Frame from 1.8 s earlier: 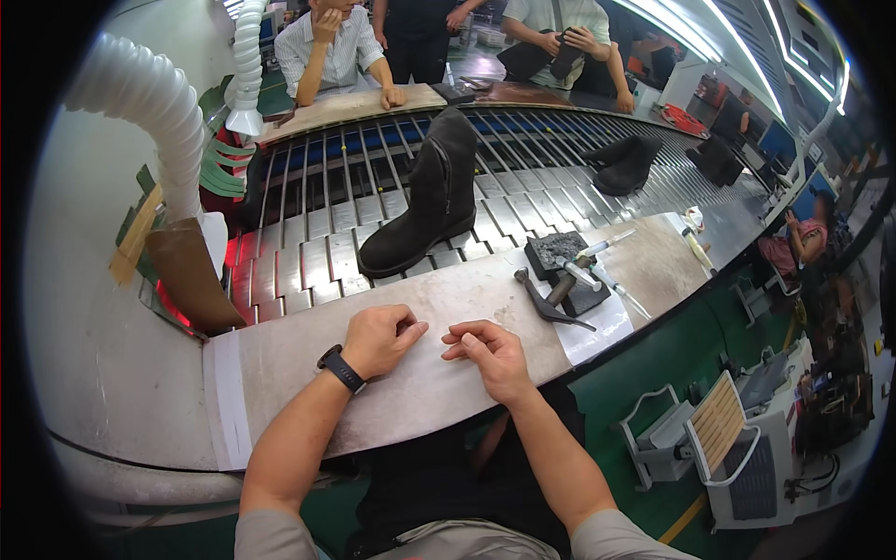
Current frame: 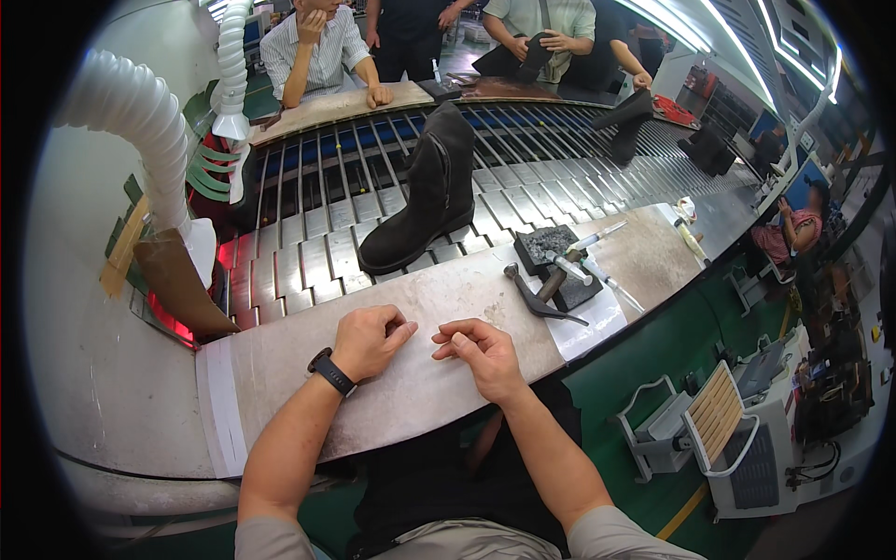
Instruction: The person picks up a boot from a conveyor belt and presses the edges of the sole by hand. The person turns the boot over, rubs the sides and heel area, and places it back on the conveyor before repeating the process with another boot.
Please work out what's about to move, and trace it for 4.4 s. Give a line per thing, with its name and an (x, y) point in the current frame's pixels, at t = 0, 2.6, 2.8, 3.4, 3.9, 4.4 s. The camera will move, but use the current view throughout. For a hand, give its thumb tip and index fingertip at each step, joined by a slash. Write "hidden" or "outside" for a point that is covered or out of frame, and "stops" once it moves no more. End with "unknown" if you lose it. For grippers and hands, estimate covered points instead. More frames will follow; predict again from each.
black rubber sole: hidden (224, 276) (224, 276) (229, 282) (258, 263) (419, 294)
left hand: (412, 324)/(399, 324) (411, 321)/(399, 322) (404, 319)/(394, 321) (231, 308)/(224, 303) (260, 258)/(254, 266) (414, 383)/(356, 307)

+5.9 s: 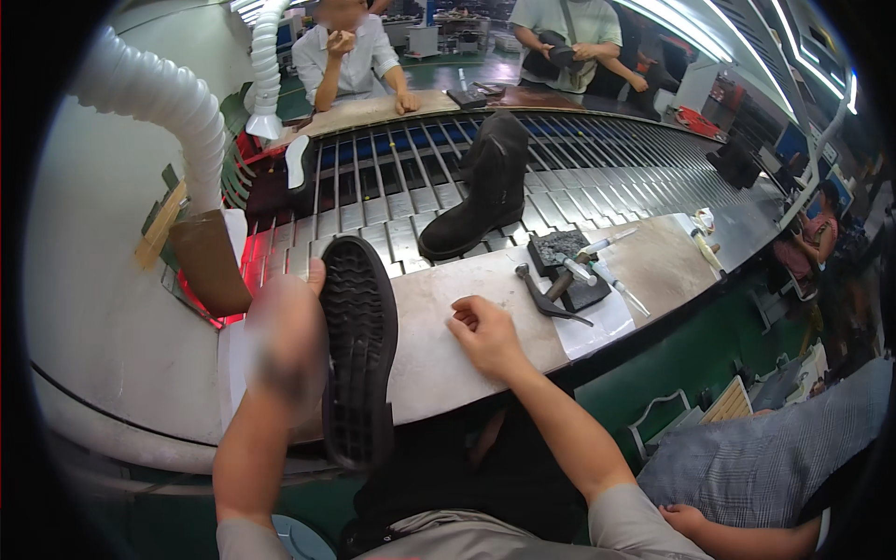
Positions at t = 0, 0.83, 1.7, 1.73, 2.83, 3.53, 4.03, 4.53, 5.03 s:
black rubber sole: (358, 347) (358, 355) (358, 355) (358, 355) (358, 355) (358, 355) (367, 379) (424, 450) (410, 448)
black suede zip boot upper: (291, 179) (289, 176) (301, 177) (299, 190) (475, 448) (517, 447) (520, 457) stops
left hand: (314, 261)/(349, 283) (307, 176)/(269, 173) (277, 214)/(251, 188) (264, 238)/(245, 202) (421, 449)/(456, 433) (455, 414)/(436, 398) (339, 284)/(351, 285) (373, 422)/(397, 415) (381, 433)/(424, 394)
right hand: (448, 310)/(451, 307) (445, 339)/(452, 332) (439, 343)/(440, 342) (436, 353)/(436, 350) (539, 472)/(529, 439) (544, 451)/(498, 461) (539, 437)/(496, 454) (504, 457)/(483, 465) (502, 457)/(484, 459)

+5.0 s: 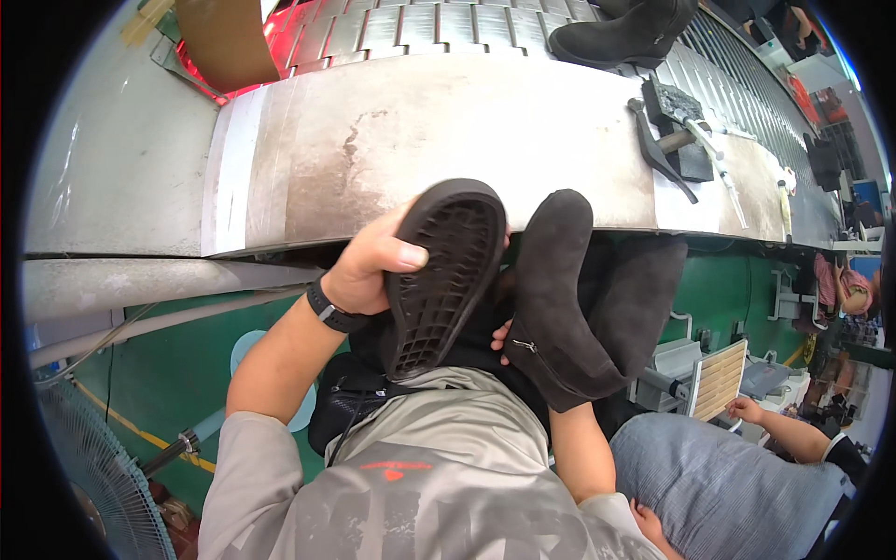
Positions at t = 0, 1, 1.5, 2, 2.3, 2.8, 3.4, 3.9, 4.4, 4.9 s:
black rubber sole: (442, 277) (398, 254) (426, 278) (453, 262) (458, 261) (463, 260) (472, 242) (451, 269) (431, 294) (458, 234)
black suede zip boot upper: (567, 325) (565, 326) (544, 375) (522, 382) (523, 382) (526, 381) (524, 370) (522, 367) (531, 353) (529, 347)
left hand: (421, 248)/(485, 205) (298, 157)/(411, 133) (352, 394)/(471, 152) (471, 405)/(526, 182) (480, 396)/(526, 185) (482, 384)/(526, 184) (518, 332)/(527, 172) (512, 298)/(532, 191) (483, 249)/(523, 169) (482, 243)/(503, 166)
right hand: (538, 316)/(513, 311) (545, 303)/(517, 304) (523, 338)/(466, 349) (500, 335)/(464, 338) (496, 337)/(466, 340) (486, 338)/(468, 343) (497, 321)/(463, 337) (482, 334)/(462, 349) (494, 340)/(467, 369) (490, 353)/(469, 363)

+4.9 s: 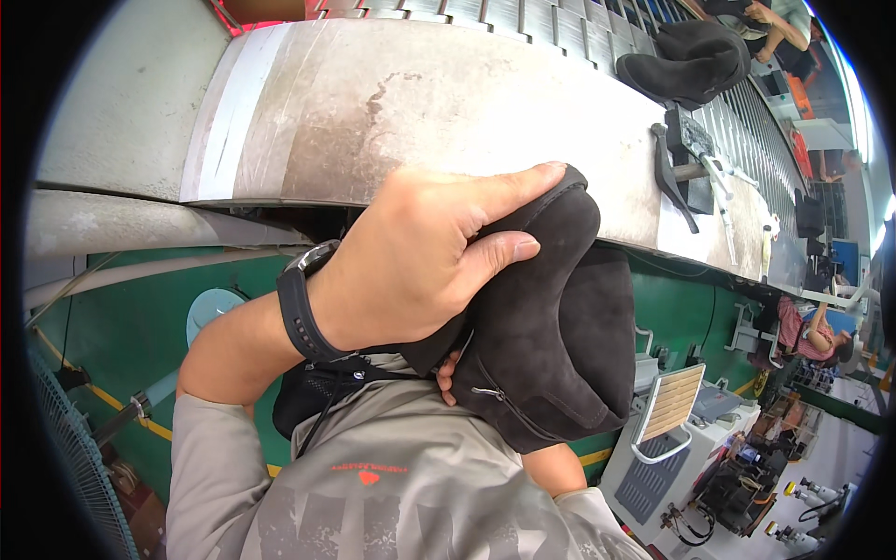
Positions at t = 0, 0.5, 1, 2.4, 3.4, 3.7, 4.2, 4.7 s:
black rubber sole: (504, 224) (524, 245) (527, 253) (688, 131) (683, 59) (684, 80) (676, 66) (630, 55)
black suede zip boot upper: (535, 347) (558, 345) (574, 341) (601, 329) (609, 74) (609, 70) (604, 65) (518, 100)
left hand: (518, 237)/(561, 163) (538, 273)/(567, 171) (532, 271)/(561, 191) (652, 297)/(682, 88) (606, 130)/outside (603, 122)/outside (606, 115)/outside (583, 86)/outside
right hand: (481, 347)/(456, 354) (502, 324)/(463, 345) (534, 333)/(481, 360) (591, 283)/(557, 252) (686, 28)/(726, 5) (704, 20)/outside (685, 18)/outside (603, 61)/(640, 22)

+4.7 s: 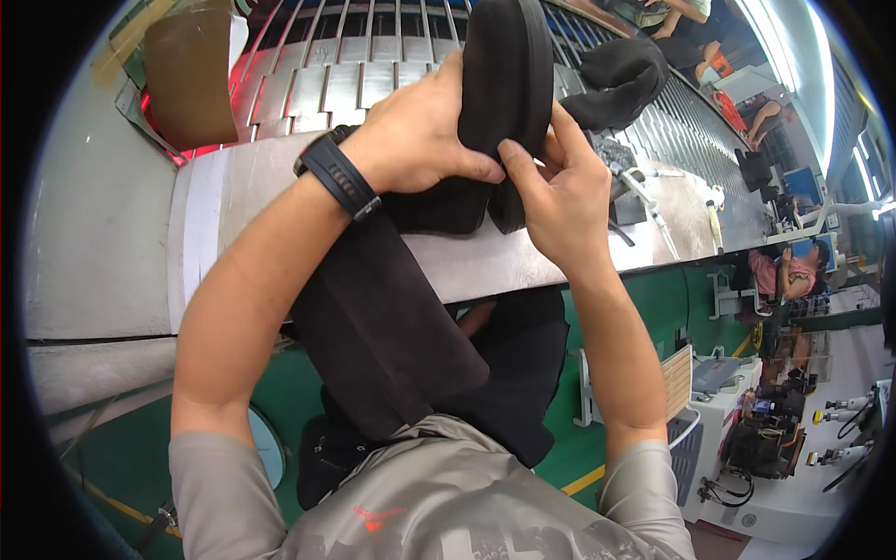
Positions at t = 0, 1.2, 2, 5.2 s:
black rubber sole: (529, 123) (523, 140) (537, 125) (522, 151)
black suede zip boot upper: (441, 196) (441, 198) (461, 199) (404, 156)
left hand: (494, 165)/(479, 56) (501, 154)/(494, 55) (499, 174)/(460, 55) (484, 110)/(439, 36)
right hand: (505, 142)/(532, 87) (510, 108)/(525, 108) (551, 51)/(551, 102) (527, 200)/(490, 176)

